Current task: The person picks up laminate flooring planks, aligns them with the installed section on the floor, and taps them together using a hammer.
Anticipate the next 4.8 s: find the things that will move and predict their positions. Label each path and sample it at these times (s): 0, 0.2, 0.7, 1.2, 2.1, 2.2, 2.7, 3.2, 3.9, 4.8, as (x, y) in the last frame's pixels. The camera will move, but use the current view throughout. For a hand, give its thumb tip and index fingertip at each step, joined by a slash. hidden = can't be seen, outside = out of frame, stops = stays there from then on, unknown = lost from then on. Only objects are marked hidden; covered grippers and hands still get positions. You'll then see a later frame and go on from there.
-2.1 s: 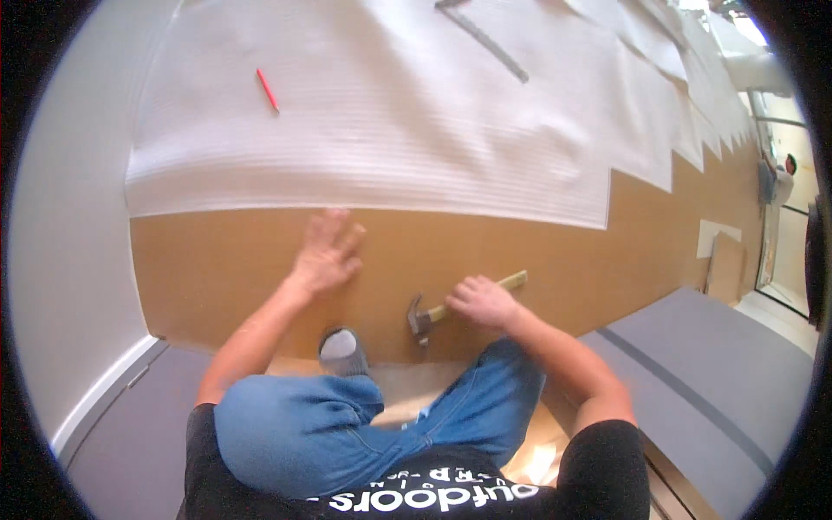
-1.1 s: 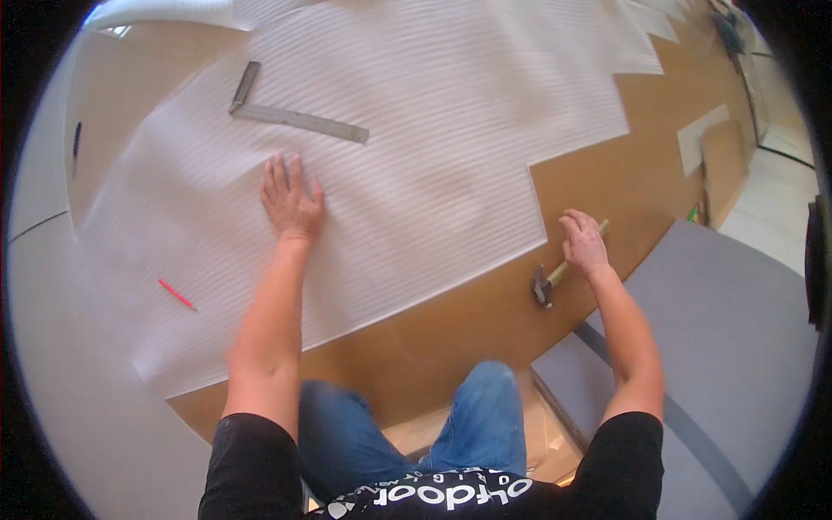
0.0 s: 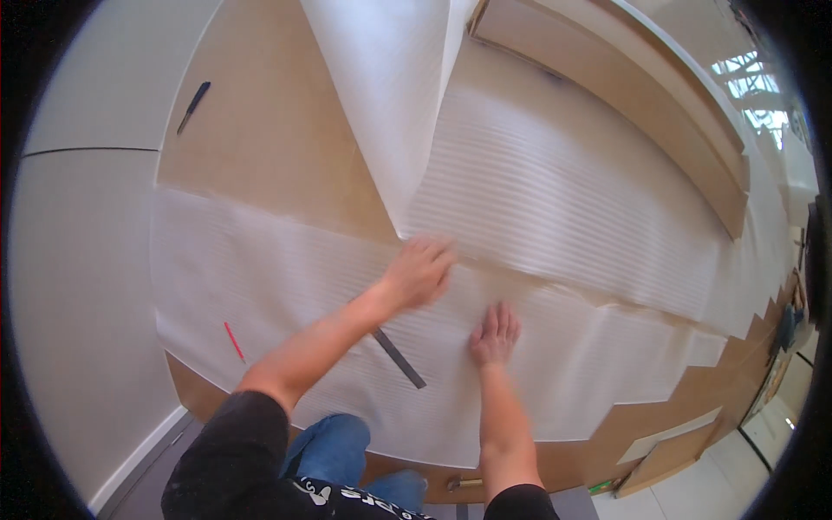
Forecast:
wood-look laminate plank: (624, 91) (624, 91) (624, 91) (607, 93) (606, 139) (608, 142) (610, 142) (615, 141) (629, 142) (578, 367)
left hand: (446, 272)/(451, 257) (419, 169)/(413, 144) (412, 188)/(412, 155) (407, 192)/(407, 158) (405, 189)/(407, 157) (406, 187)/(409, 155) (405, 183)/(405, 153) (407, 183)/(406, 153) (417, 180)/(417, 149) (571, 348)/(572, 356)
right hand: (480, 325)/(491, 304) (480, 325)/(491, 304) (499, 283)/(499, 269) (478, 34)/(471, 26) (488, 131)/(492, 119) (508, 126)/(519, 128) (522, 132)/(515, 142) (526, 132)/(521, 140) (551, 131)/(546, 138) (509, 492)/(492, 485)

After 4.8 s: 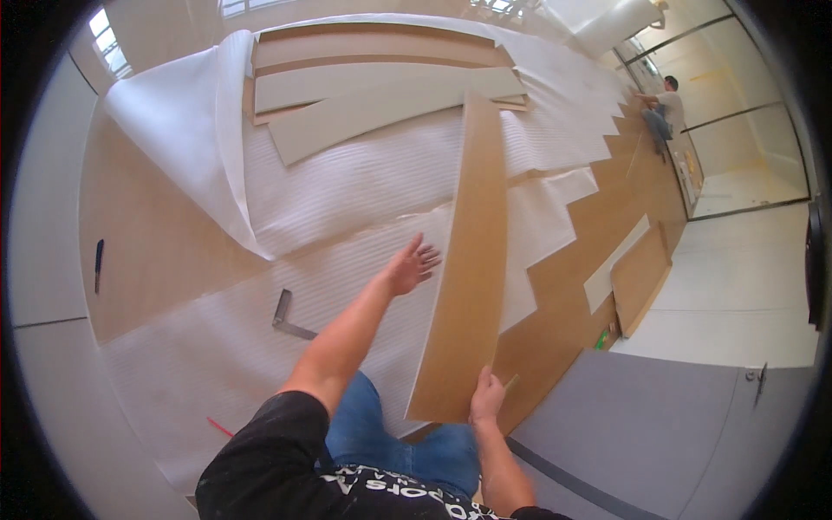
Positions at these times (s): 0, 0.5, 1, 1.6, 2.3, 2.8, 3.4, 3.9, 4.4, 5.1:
wood-look laminate plank: (473, 266) (456, 356) (365, 391) (258, 423) (353, 462) (352, 428) (367, 421) (368, 418) (366, 421) (361, 421)
left hand: (422, 237)/(436, 246) (412, 347)/(417, 329) (304, 425)/(310, 398) (231, 407)/(222, 409) (281, 461)/(263, 467) (262, 442)/(249, 451) (273, 433)/(261, 443) (269, 431)/(257, 441) (269, 436)/(258, 445) (270, 431)/(263, 435)
right hand: (488, 364)/(477, 376) (531, 430)/(532, 433) (453, 376)/(461, 358) (378, 432)/(400, 432) (332, 462)/(345, 448) (423, 415)/(412, 417) (426, 408)/(418, 413) (422, 410)/(416, 414) (423, 411)/(415, 419) (421, 410)/(415, 425)

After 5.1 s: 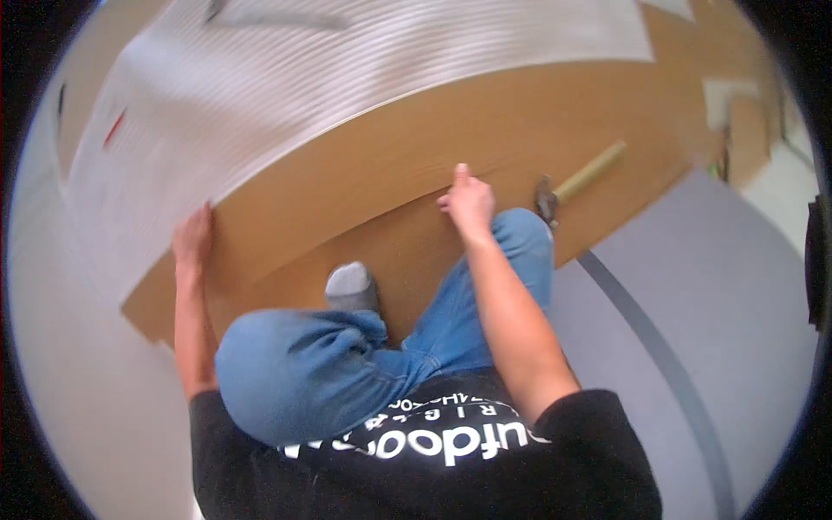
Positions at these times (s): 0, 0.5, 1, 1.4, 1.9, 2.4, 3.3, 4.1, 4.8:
claw hammer with yellow handle: (573, 183) (573, 183) (584, 181) (556, 122) (517, 111) (544, 100) (463, 40) (484, 57) (506, 44)
wood-look laminate plank: (351, 175) (306, 198) (281, 203) (282, 218) (335, 180) (357, 173) (361, 176) (374, 163) (374, 165)
left hand: (209, 205)/(207, 216) (221, 185)/(222, 203) (224, 183)/(229, 195) (228, 183)/(234, 199) (238, 196)/(225, 196) (274, 210)/(263, 172) (279, 210)/(268, 169) (270, 212)/(263, 168) (271, 212)/(262, 169)
right hand: (460, 167)/(447, 196) (593, 203)/(588, 187) (582, 184)/(574, 163) (565, 122)/(558, 108) (529, 125)/(546, 107) (576, 115)/(590, 96) (504, 37)/(490, 18) (524, 47)/(527, 39) (547, 43)/(548, 36)

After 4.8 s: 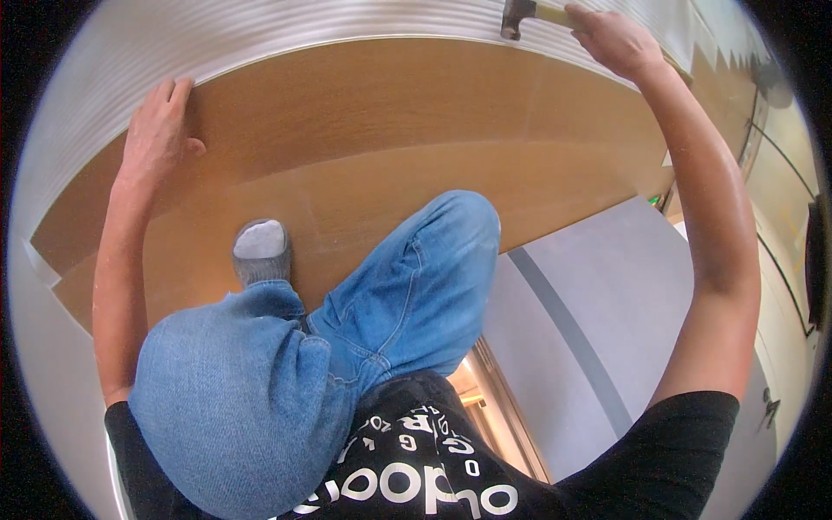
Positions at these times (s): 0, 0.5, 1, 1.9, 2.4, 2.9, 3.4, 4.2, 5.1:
claw hammer with yellow handle: (556, 16) (563, 23) (561, 21) (454, 138) (366, 177) (380, 184) stops
wood-look laminate plank: (325, 101) (327, 99) (326, 100) (231, 128) (126, 194) (135, 205) (126, 208) (156, 164) (399, 81)
left hand: (184, 142)/(187, 82) (188, 140)/(192, 81) (188, 141)/(192, 81) (208, 112)/(183, 75) (98, 183)/(79, 177) (79, 182)/(74, 184) (78, 188)/(73, 185) (130, 150)/(113, 137) (189, 138)/(176, 109)
right hand: (582, 33)/(584, 28) (591, 38)/(593, 31) (586, 37)/(590, 32) (476, 141)/(458, 122) (376, 172)/(353, 158) (124, 165)/(109, 142) (124, 177)/(107, 150) (184, 125)/(174, 103) (365, 62)/(376, 32)

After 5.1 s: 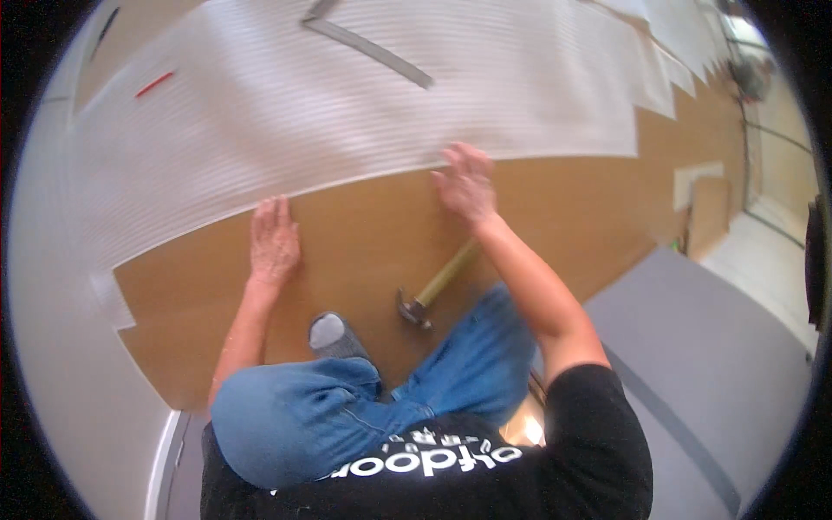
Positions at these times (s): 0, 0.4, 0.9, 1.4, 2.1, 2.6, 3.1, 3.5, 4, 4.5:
laminate plank with beige underside: hidden hidden outside outside outside outside outside outside hidden (767, 81)
metal try square: (361, 45) (361, 45) (357, 15) (331, 15) stops
left hand: (294, 223)/(286, 196) (372, 75)/(378, 45) (345, 18)/outside (335, 28)/(326, 4) outside outside outside/(454, 10) (496, 173)/(490, 200) unknown
right hand: (440, 173)/(447, 149) (471, 160)/(485, 136) (474, 173)/(484, 147) (494, 31)/(509, 14) (493, 35)/(503, 16) (486, 38)/(498, 20) (568, 9)/(543, 1) (646, 11)/(636, 9) (768, 126)/(770, 113) (719, 148)/(744, 140)

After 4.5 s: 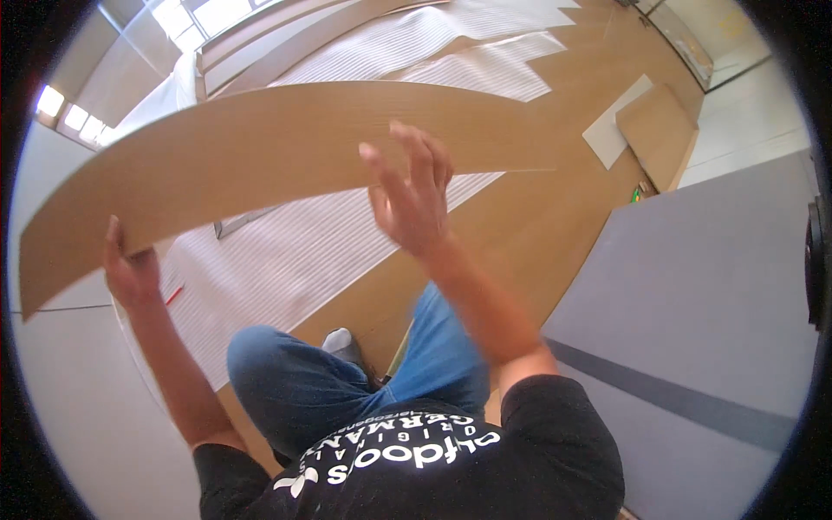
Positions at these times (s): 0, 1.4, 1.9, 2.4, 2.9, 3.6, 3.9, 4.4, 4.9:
laminate plank with beige underside: (286, 143) (393, 206) (395, 201) (394, 197) (396, 190) (389, 197) (358, 227) (357, 244) (363, 260)
left hand: (112, 227)/(118, 208) (276, 270)/(264, 287) (269, 274)/(259, 289) (262, 268)/(253, 286) (257, 267)/(247, 285) (262, 264)/(259, 284) (269, 263)/(264, 279) (274, 260)/(274, 274) (281, 251)/(283, 264)
right hand: (382, 173)/(374, 151) (437, 221)/(432, 226) (421, 228)/(420, 248) (423, 225)/(422, 245) (423, 223)/(421, 243) (422, 219)/(423, 244) (422, 221)/(426, 244) (425, 219)/(432, 237) (440, 212)/(445, 227)

